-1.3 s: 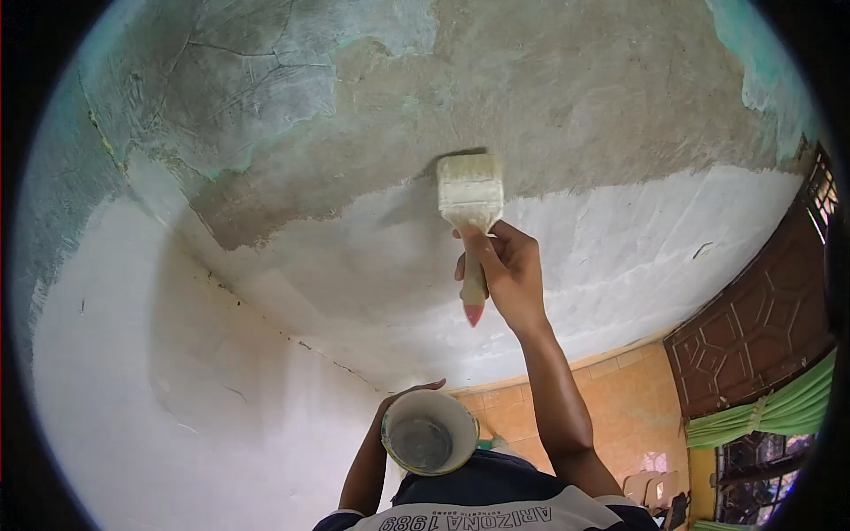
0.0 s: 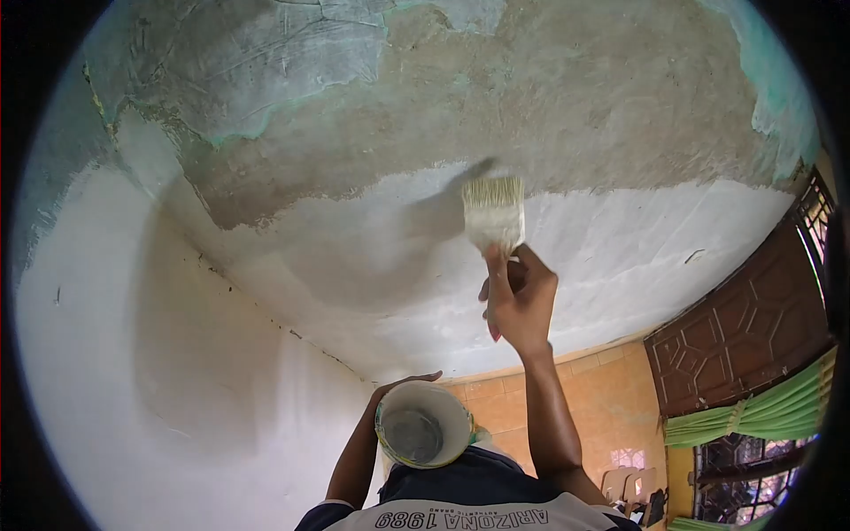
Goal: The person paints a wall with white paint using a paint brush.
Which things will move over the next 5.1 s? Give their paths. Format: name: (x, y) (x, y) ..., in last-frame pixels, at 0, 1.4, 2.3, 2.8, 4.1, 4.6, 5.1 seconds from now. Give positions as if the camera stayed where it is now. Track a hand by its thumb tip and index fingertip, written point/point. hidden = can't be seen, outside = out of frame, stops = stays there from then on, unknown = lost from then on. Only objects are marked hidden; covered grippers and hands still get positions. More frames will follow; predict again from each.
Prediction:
wide paint brush: (495, 231) (476, 264) (482, 267) (571, 243) (544, 207) (551, 215) (579, 206)
small white paint bucket: (424, 425) (393, 427) (389, 429) (404, 424) (443, 423) (458, 424) (454, 430)
left hand: (436, 379)/(436, 388) (405, 382)/(399, 401) (411, 383)/(407, 405) (425, 379)/(420, 400) (446, 382)/(451, 376) (467, 383)/(472, 376) (462, 395)/(466, 389)
right hand: (490, 249)/(486, 268) (483, 263)/(471, 280) (486, 266)/(474, 282) (574, 249)/(552, 258) (553, 214)/(532, 249) (559, 223)/(541, 253) (594, 216)/(565, 247)

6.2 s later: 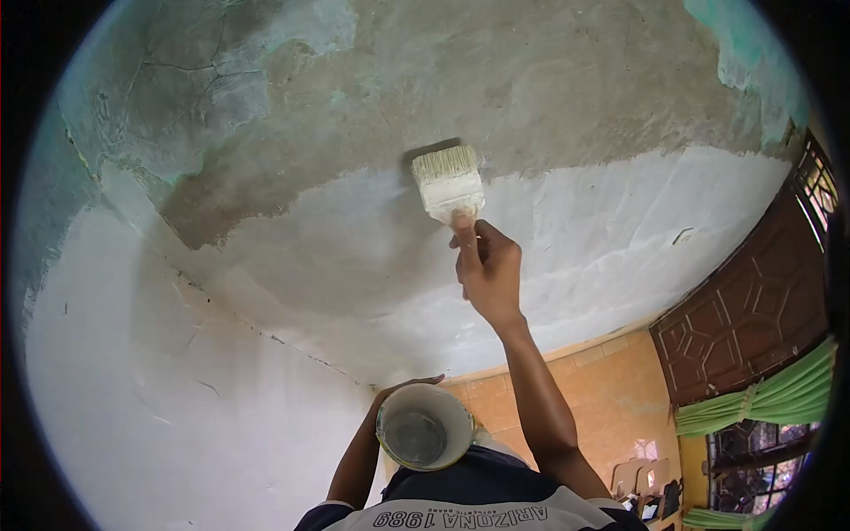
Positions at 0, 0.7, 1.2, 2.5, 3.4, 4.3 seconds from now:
wide paint brush: (456, 203) (452, 209) (457, 219) (457, 214) (454, 227) (472, 222)
small white paint bucket: (425, 426) (409, 433) (404, 432) (368, 423) (360, 420) (362, 417)
left hand: (424, 391)/(434, 381) (418, 395)/(426, 390) (412, 396)/(420, 392) (387, 388)/(387, 397) (381, 380)/(381, 392) (384, 375)/(382, 394)
right hand: (457, 218)/(455, 249) (451, 220)/(452, 245) (462, 233)/(456, 257) (467, 243)/(468, 212) (463, 255)/(461, 224) (470, 259)/(471, 224)

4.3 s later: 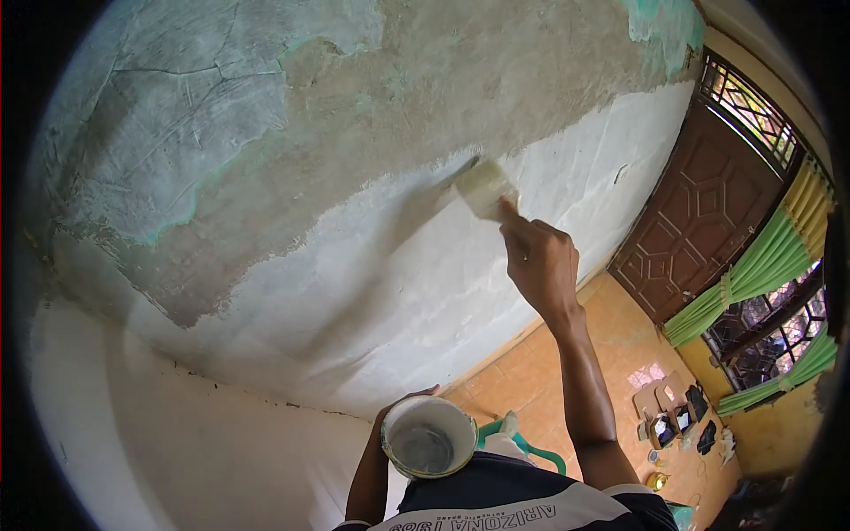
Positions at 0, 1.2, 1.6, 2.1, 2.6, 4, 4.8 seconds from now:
wide paint brush: (497, 200) (480, 202) (477, 207) (483, 228) (479, 219) (480, 203) (490, 191)
small white paint bucket: (429, 437) (433, 433) (435, 430) (439, 425) (456, 417) stops
left hand: (432, 387)/(437, 407) (438, 384)/(440, 402) (437, 381)/(438, 400) (437, 374)/(439, 398) (450, 367)/(454, 388) (451, 380)/(453, 370) (445, 370)/(449, 378)
right hand: (504, 233)/(497, 202) (493, 233)/(484, 206) (492, 235)/(484, 208) (496, 247)/(485, 220) (493, 246)/(483, 217) (499, 237)/(487, 209) (507, 223)/(493, 195)

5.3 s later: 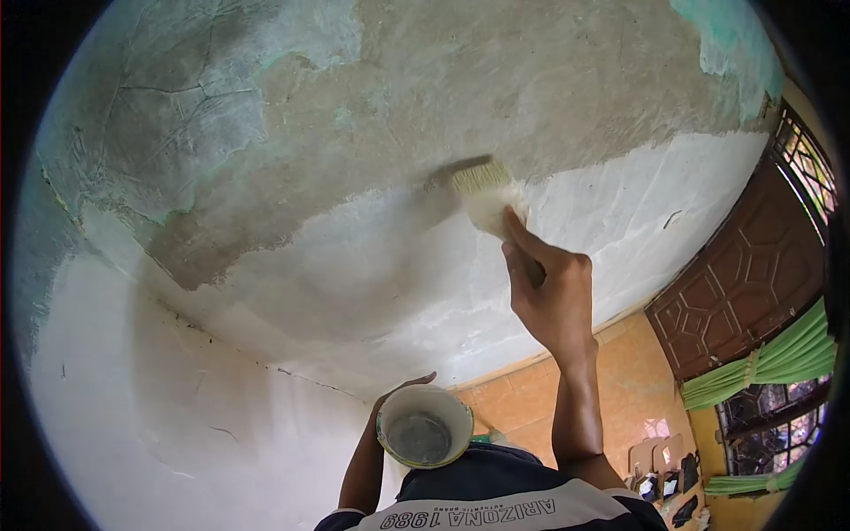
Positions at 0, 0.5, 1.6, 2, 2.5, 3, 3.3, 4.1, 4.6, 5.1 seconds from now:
wide paint brush: (498, 210) (493, 232) (463, 250) (468, 214) (455, 246) (469, 212) (455, 235) (479, 231) (455, 224) (483, 211)
small white paint bucket: (425, 426) (424, 425) (405, 429) (397, 435) (389, 445) (386, 445) (380, 446) (394, 443) stops
left hand: (426, 386)/(431, 380) (426, 390)/(433, 382) (413, 384)/(415, 395) (406, 395)/(409, 403) (397, 407)/(403, 411) (393, 407)/(399, 415) (394, 399)/(396, 422) (408, 403)/(410, 410) stops
right hand: (513, 255)/(505, 219) (506, 274)/(502, 239) (476, 280)/(471, 250) (480, 257)/(476, 223) (466, 276)/(464, 248) (480, 255)/(478, 222) (467, 269)/(465, 239) (496, 257)/(490, 231) (470, 257)/(464, 223) (482, 252)/(482, 219)

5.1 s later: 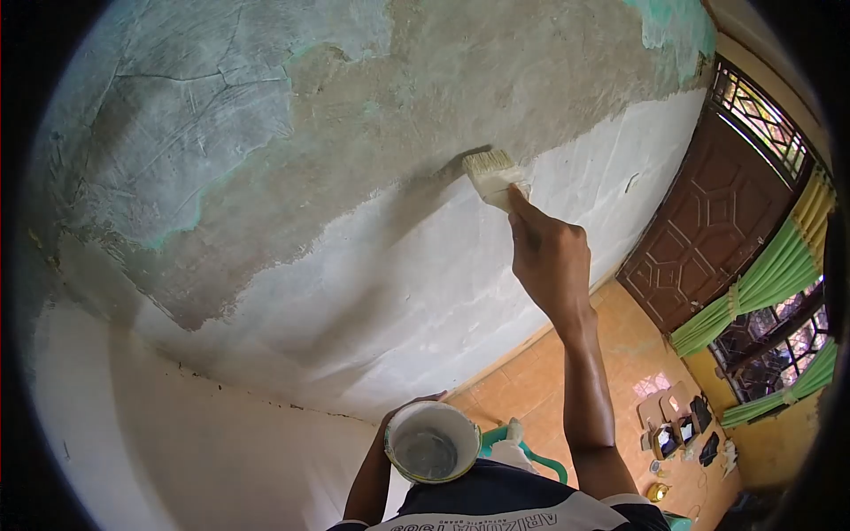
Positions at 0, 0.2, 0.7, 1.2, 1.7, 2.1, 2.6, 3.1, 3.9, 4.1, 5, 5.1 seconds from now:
wide paint brush: (503, 187) (465, 207) (457, 192) (513, 164) (484, 206) (485, 204) (474, 203) (480, 207) (460, 211) (470, 202) (499, 192) (496, 184)
right hand: (509, 224)/(502, 195) (483, 240)/(473, 207) (468, 232)/(463, 193) (523, 210)/(524, 172) (506, 239)/(497, 209) (509, 231)/(496, 203) (500, 231)/(486, 207) (499, 234)/(485, 212) (484, 240)/(470, 216) (493, 239)/(478, 212) (516, 228)/(505, 203) (515, 218)/(505, 195)

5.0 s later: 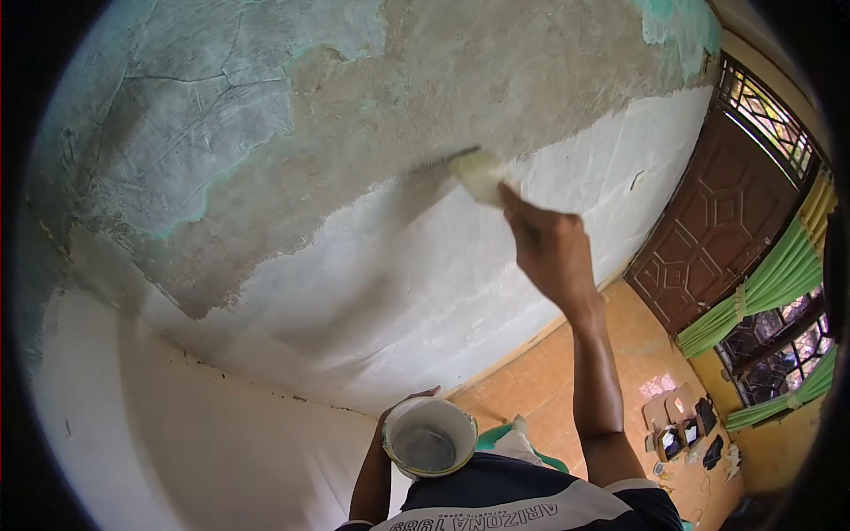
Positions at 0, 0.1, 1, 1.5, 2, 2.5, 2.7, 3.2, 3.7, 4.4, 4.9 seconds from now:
wide paint brush: (494, 186) (492, 179) (527, 181) (503, 174) (507, 181) (504, 185) (508, 194) (552, 167) (525, 200) (526, 196) (510, 185)
small white paint bucket: (429, 437) (430, 437) (463, 422) (469, 412) (480, 411) (480, 412) (484, 415) (481, 417) (477, 417) (475, 413) (469, 414)
left hand: (433, 388)/(439, 410) (432, 388)/(438, 409) (456, 383)/(462, 378) (462, 375)/(464, 373) (474, 368)/(476, 368) (476, 374)/(480, 369) (473, 378)/(477, 371) (472, 378)/(476, 376) (463, 381)/(470, 374) (466, 377)/(469, 369) (465, 365)/(467, 381)
right hand: (512, 221)/(501, 197) (510, 211)/(501, 188) (532, 220)/(532, 187) (511, 204)/(510, 172) (513, 211)/(512, 181) (512, 214)/(509, 186) (515, 220)/(512, 192) (562, 198)/(558, 176) (540, 221)/(532, 198) (541, 218)/(531, 198) (527, 211)/(521, 188)

